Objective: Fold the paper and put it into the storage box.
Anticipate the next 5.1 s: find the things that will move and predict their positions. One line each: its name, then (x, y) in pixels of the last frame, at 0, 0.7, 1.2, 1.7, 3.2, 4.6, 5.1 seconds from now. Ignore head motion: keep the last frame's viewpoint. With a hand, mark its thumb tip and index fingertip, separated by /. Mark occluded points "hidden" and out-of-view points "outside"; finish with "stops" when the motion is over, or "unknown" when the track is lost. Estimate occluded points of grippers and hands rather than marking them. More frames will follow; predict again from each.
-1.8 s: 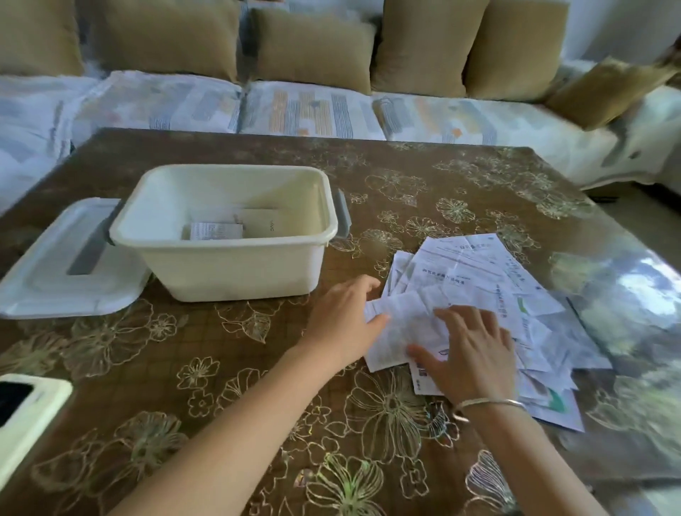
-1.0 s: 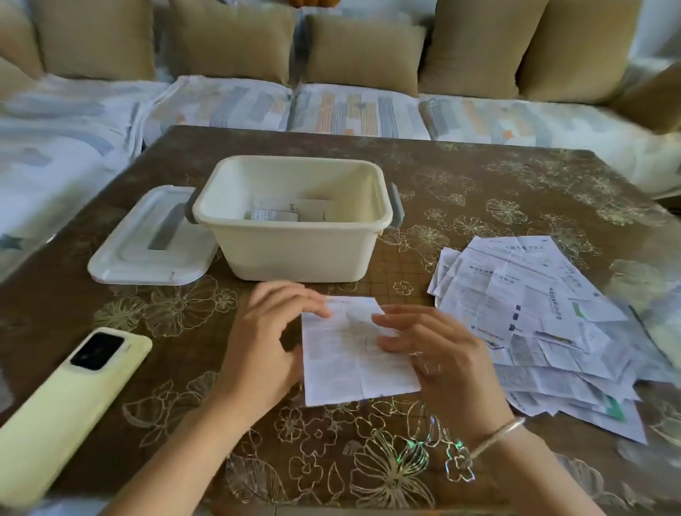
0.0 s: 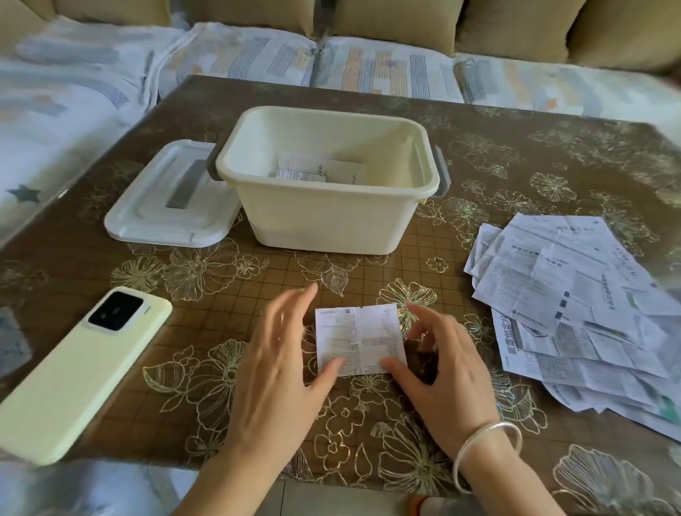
small white leaflet with blue logo: (360, 339) (356, 323) (356, 323) (356, 320) (322, 157) hidden hidden
white leaflet with black edge marks: (527, 282) (527, 282) (527, 282) (527, 282) hidden hidden (431, 338)
left hand: (340, 362)/(313, 291) (354, 349)/(346, 331) (340, 328)/(333, 297) (354, 327)/(352, 313) (231, 88)/(245, 99) (372, 126)/(384, 144) (442, 311)/(439, 289)
right hand: (381, 364)/(401, 309) (384, 328)/(381, 329) (365, 321)/(372, 294) (362, 318)/(386, 298) (326, 145)/(326, 146) (488, 184)/(485, 192) (478, 335)/(462, 329)

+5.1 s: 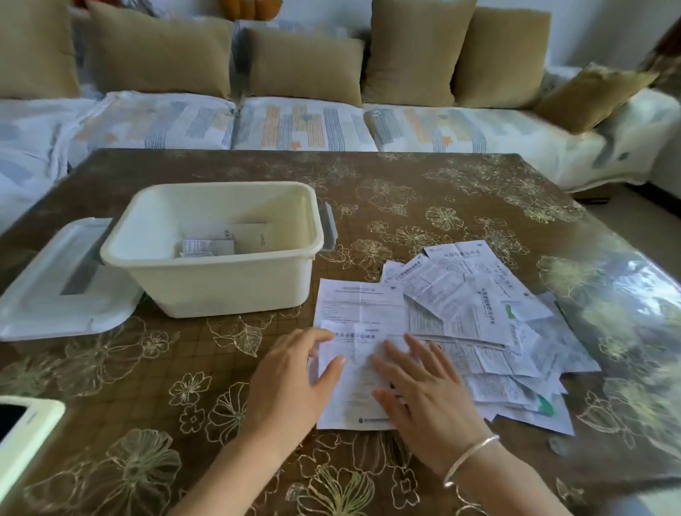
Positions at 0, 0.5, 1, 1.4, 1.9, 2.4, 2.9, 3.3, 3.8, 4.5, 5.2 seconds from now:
white leaflet with black edge marks: (356, 378) (346, 384) (346, 380) (331, 357) (271, 408) (271, 402) (264, 406) (268, 401) (256, 417) (255, 410) (245, 377)
left hand: (346, 356)/(341, 335) (343, 380)/(327, 336) (342, 381)/(299, 304) (300, 346)/(289, 306) (243, 438)/(243, 426) (248, 431)/(228, 391) (246, 427)/(252, 409) (253, 428)/(249, 407) (249, 444)/(241, 397) (247, 427)/(229, 385) (229, 366)/(240, 373)
right hand: (379, 373)/(375, 366) (356, 352)/(377, 326) (344, 370)/(379, 334) (345, 340)/(350, 339) (301, 431)/(302, 426) (290, 415)/(304, 369) (281, 391)/(318, 343) (282, 394)/(302, 391) (286, 429)/(286, 433) (273, 399)/(266, 379) (258, 360)/(252, 364)

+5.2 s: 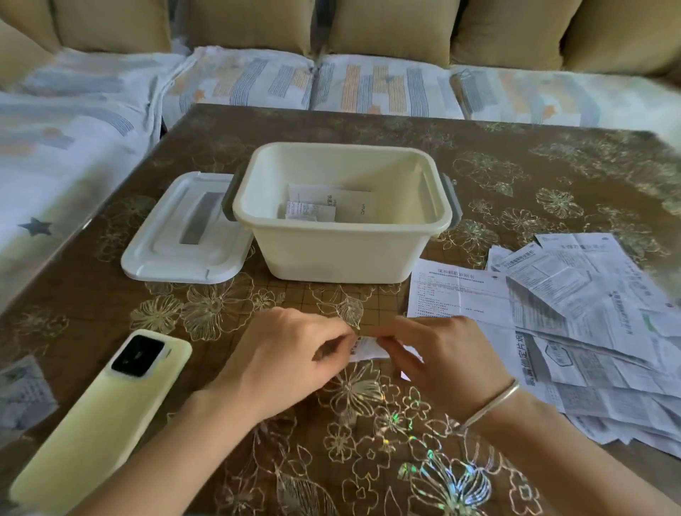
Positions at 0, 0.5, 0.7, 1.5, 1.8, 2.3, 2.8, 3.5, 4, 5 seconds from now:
white leaflet with black edge marks: (368, 348) (339, 183) (329, 191) hidden hidden hidden hidden hidden hidden hidden
large white printed leaflet: (461, 309) (461, 309) (461, 309) (461, 309) (461, 309) (461, 309) (461, 341) (417, 339) (389, 374) (388, 365)
left hand: (353, 335)/(357, 342) (283, 130)/(291, 142) (288, 136)/(299, 151) (277, 136)/(289, 155) (271, 110)/(286, 127) (422, 311)/(428, 297) (418, 330)/(413, 304) (388, 364)/(390, 344) (364, 401)/(340, 367) (377, 399)/(373, 383)
right hand: (382, 333)/(370, 336) (356, 164)/(349, 168) (352, 166)/(344, 173) (300, 183)/(314, 178) (347, 150)/(352, 158) (514, 325)/(518, 314) (501, 338)/(500, 349) (474, 356)/(489, 390) (420, 388)/(455, 413) (419, 395)/(415, 392)

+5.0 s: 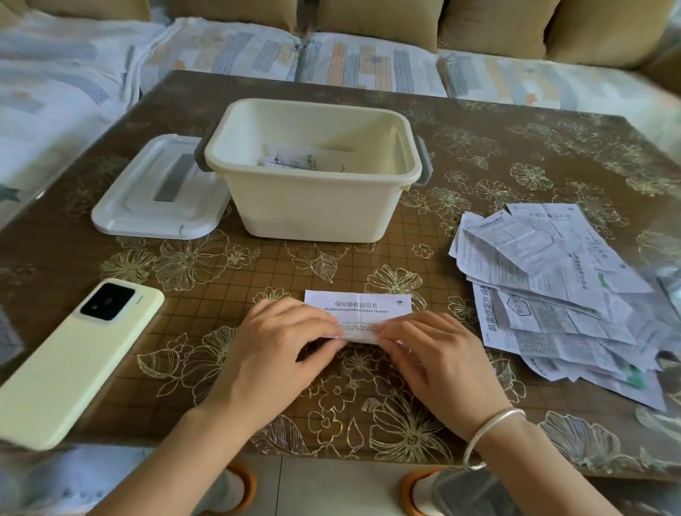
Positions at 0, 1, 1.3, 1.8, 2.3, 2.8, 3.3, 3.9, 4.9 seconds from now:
large white printed leaflet: (358, 315) (369, 310) (364, 308) (340, 297) (330, 306) (331, 305) (322, 256) (305, 160) hidden
left hand: (344, 341)/(342, 331) (342, 309)/(342, 299) (359, 315)/(358, 295) (356, 310)/(347, 290) (300, 315)/(317, 298) (307, 318)/(304, 324) (305, 238)/(307, 242) (271, 151)/(286, 161) (241, 104)/(268, 130)
right hand: (384, 337)/(382, 338) (366, 315)/(392, 271) (364, 301)/(393, 301) (348, 327)/(336, 302) (335, 349)/(328, 314) (345, 328)/(331, 318) (330, 250)/(328, 248) (311, 138)/(305, 139) (278, 160)/(282, 157)

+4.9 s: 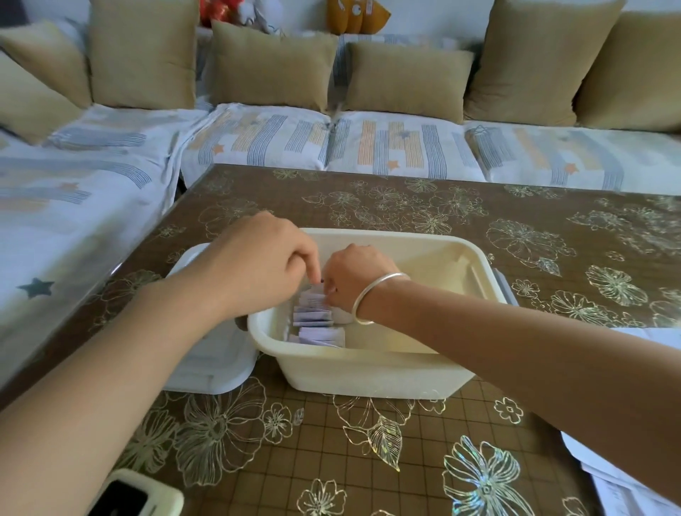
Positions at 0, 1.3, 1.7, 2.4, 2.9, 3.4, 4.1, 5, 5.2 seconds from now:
small white leaflet with bold title: (649, 413) (649, 413) (649, 413) (633, 454) outside outside outside outside outside
left hand: (290, 250)/(321, 279) (329, 320)/(321, 325) (373, 278)/(383, 289) (575, 449)/(594, 437) outside outside outside outside/(400, 502) outside
right hand: (324, 287)/(328, 280) (629, 476)/(615, 473) (642, 462)/(623, 455) outside/(671, 457) outside outside outside/(472, 493) outside outside

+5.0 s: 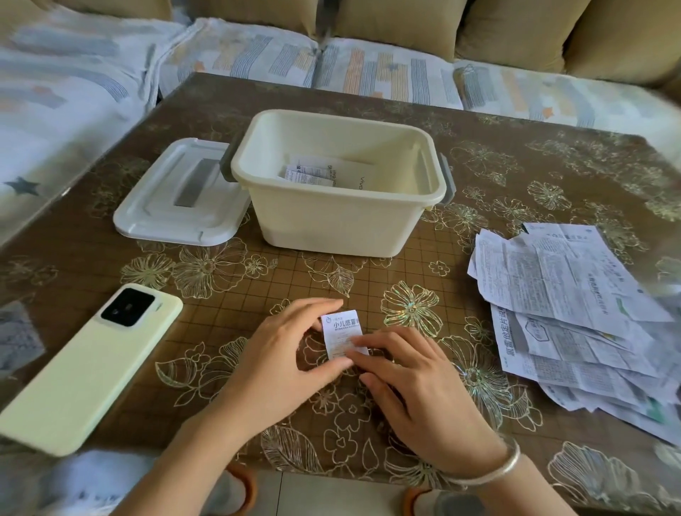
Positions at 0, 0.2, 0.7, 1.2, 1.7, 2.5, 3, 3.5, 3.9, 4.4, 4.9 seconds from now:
small white leaflet with bold title: (344, 334) (344, 338) (344, 338) (332, 160) (296, 167) hidden hidden hidden hidden hidden hidden
white leaflet with dense text: (548, 282) (548, 282) (548, 282) (548, 282) hidden hidden (482, 312) (435, 347) (441, 341) (460, 229) (389, 356)
left hand: (351, 361)/(345, 302) (331, 342)/(330, 331) (339, 354)/(335, 319) (312, 161)/(312, 155) (282, 127)/(289, 132) (398, 118)/(402, 133) (484, 296)/(490, 297) (449, 338)/(435, 275) (446, 340)/(428, 272) (418, 238)/(405, 244) (358, 378)/(335, 400)
right hand: (362, 370)/(348, 351) (362, 371)/(346, 352) (355, 332)/(363, 321) (342, 152)/(347, 159) (313, 145)/(309, 148) (440, 158)/(429, 154) (526, 328)/(501, 318) (466, 332)/(502, 286) (488, 326)/(495, 316) (527, 264)/(521, 266) (434, 363)/(441, 371)

